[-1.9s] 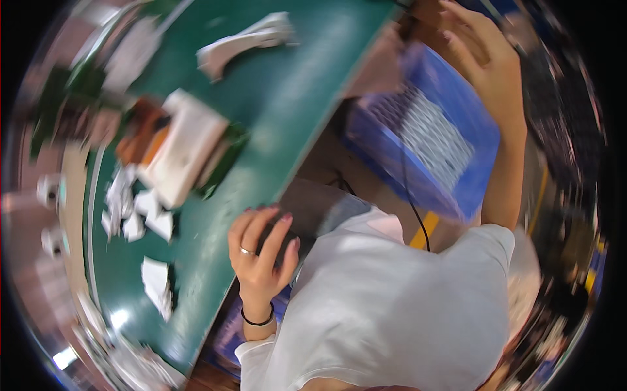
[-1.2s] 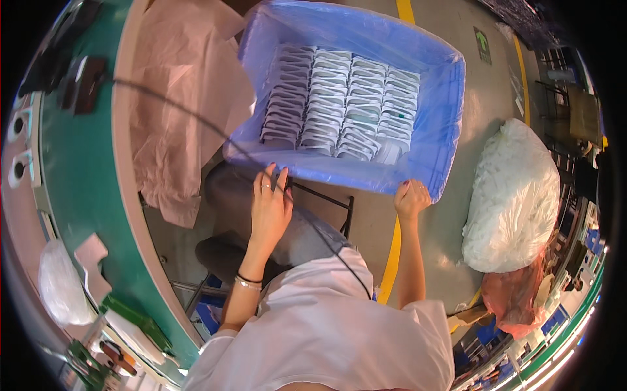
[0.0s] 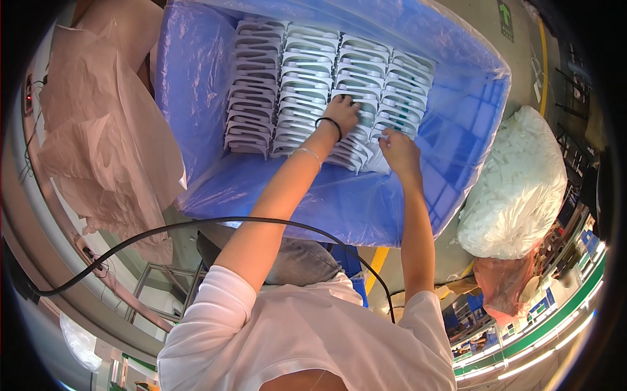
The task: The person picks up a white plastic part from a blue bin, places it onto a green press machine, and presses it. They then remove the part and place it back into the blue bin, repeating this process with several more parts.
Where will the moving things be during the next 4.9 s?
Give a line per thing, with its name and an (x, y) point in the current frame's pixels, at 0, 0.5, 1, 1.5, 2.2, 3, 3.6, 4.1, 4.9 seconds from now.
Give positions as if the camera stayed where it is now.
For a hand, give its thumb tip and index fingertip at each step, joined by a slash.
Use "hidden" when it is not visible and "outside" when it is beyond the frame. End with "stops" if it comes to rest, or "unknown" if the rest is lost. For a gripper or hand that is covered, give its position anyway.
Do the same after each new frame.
white plastic part: hidden hidden hidden hidden hidden hidden (338, 164) (334, 163) (367, 137)
left hand: (347, 120)/(348, 118) (349, 119)/(347, 116) (348, 118)/(347, 116) (351, 115)/(349, 113) (351, 120)/(353, 114) (311, 100)/(309, 96) (283, 121)/(284, 113) (284, 141)/(283, 143) (286, 144)/(282, 147)
right hand: (382, 140)/(385, 133) (385, 136)/(388, 128) (374, 143)/(385, 133) (376, 140)/(387, 132) (367, 117)/(368, 110) (353, 111)/(355, 108) (296, 154)/(295, 149) (346, 172)/(346, 168) (372, 148)/(376, 145)

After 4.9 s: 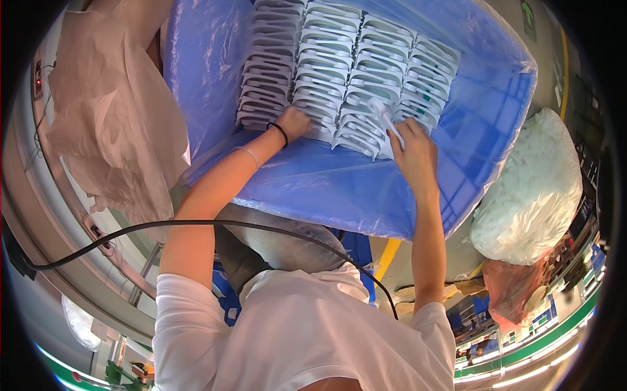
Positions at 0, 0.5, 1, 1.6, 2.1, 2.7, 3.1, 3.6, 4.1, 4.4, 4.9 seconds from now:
white plastic part: (387, 121) (388, 119) (393, 118) (400, 113) (392, 119) (297, 133) (295, 129) (298, 128) (304, 131) (310, 159) (296, 151)
left hand: (303, 126)/(299, 129) (320, 104)/(336, 79) (306, 105)/(328, 80) (324, 85)/(332, 80) (331, 89)/(331, 84) (272, 97)/(273, 95) (290, 125)/(285, 121) (290, 121)/(289, 119) (301, 122)/(303, 118) (300, 122)/(298, 122) (304, 130)/(301, 126)
right hand: (393, 132)/(397, 129) (394, 130)/(399, 128) (395, 128)/(399, 124) (397, 126)/(401, 123) (389, 133)/(393, 130) (310, 139)/(307, 134) (311, 140)/(307, 134) (312, 138)/(310, 130) (313, 139)/(311, 132) (332, 157)/(329, 149) (326, 154)/(328, 144)

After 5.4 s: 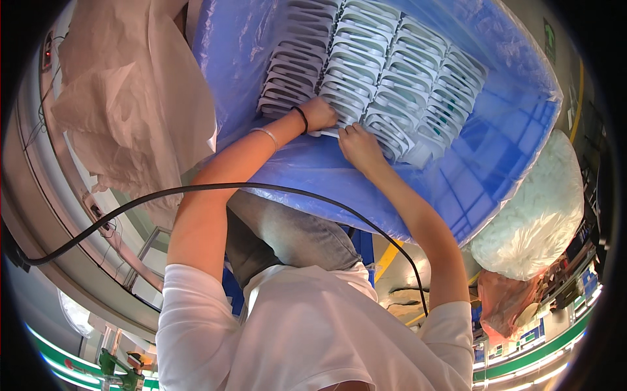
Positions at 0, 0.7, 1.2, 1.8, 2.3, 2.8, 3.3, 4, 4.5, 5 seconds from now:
left hand: (327, 121)/(325, 118) (316, 127)/(318, 116) (340, 121)/(340, 117) (370, 128)/(368, 125) (369, 119)/(371, 116) (362, 119)/(360, 118) (386, 126)/(386, 125) (393, 130)/(390, 130) (378, 121)/(375, 121) (365, 127)/(361, 122)
right hand: (345, 140)/(345, 136) (339, 132)/(337, 128) (403, 162)/(405, 157) (390, 146)/(390, 139) (406, 138)/(408, 133) (404, 137)/(410, 133) (409, 138)/(413, 134) (428, 138)/(427, 137) (405, 143)/(413, 138) (407, 137)/(412, 137)

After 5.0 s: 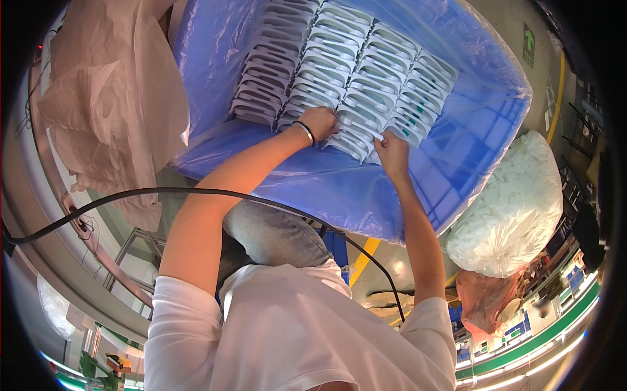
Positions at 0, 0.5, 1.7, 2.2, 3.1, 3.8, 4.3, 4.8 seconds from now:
white plastic part: hidden (344, 149) (344, 149) (344, 149) (344, 149) (347, 153) (341, 160) (309, 133)
left hand: (334, 128)/(330, 124) (340, 128)/(331, 126) (344, 126)/(350, 117) (346, 118)/(353, 113) (332, 132)/(332, 133) (335, 151)/(331, 150) (325, 150)/(325, 151) (287, 130)/(285, 129)
right hand: (376, 138)/(381, 138) (379, 139)/(381, 136) (373, 134)/(375, 137) (371, 149)/(368, 143) (368, 147)/(369, 143) (357, 150)/(365, 141) (356, 151)/(364, 140) (358, 145)/(365, 154)

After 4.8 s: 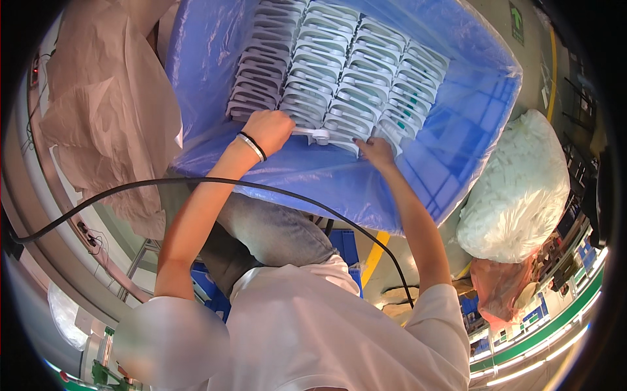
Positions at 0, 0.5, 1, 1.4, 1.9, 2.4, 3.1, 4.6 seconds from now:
white plastic part: (306, 131) (318, 125) (319, 122) (316, 115) stops
left hand: (285, 130)/(283, 130) (296, 124)/(294, 124) (299, 122)/(296, 121) (300, 114)/(296, 114) stops
right hand: (358, 142)/(366, 149) (377, 122)/(377, 126) (380, 116)/(379, 125) (374, 99)/(372, 91) (367, 100)/(368, 91) (368, 89)/(368, 83) (408, 92)/(409, 91) (389, 100)/(390, 100)

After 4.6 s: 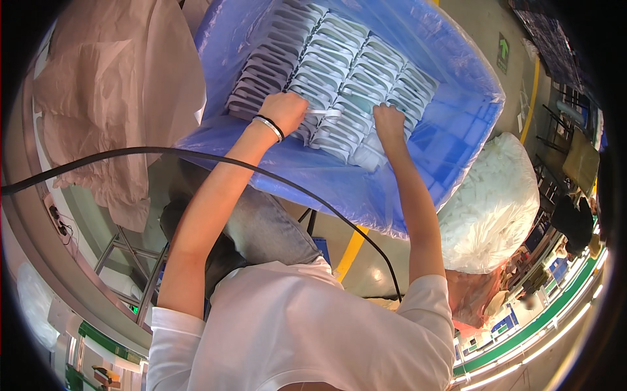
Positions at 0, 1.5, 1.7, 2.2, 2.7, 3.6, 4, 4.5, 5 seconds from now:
white plastic part: (318, 112) (343, 130) (342, 132) (345, 135) stops
left hand: (302, 112)/(298, 111) (324, 128)/(329, 122) (324, 129)/(328, 125) (324, 135)/(329, 128) (326, 133)/(332, 127) stops
right hand: (380, 112)/(380, 113) (383, 152)/(382, 151) (380, 150)/(379, 150) (385, 152)/(384, 151) (388, 146)/(388, 143) (378, 147)/(378, 134) (372, 154)/(381, 136) (379, 148)/(385, 135) (382, 141)/(385, 134)

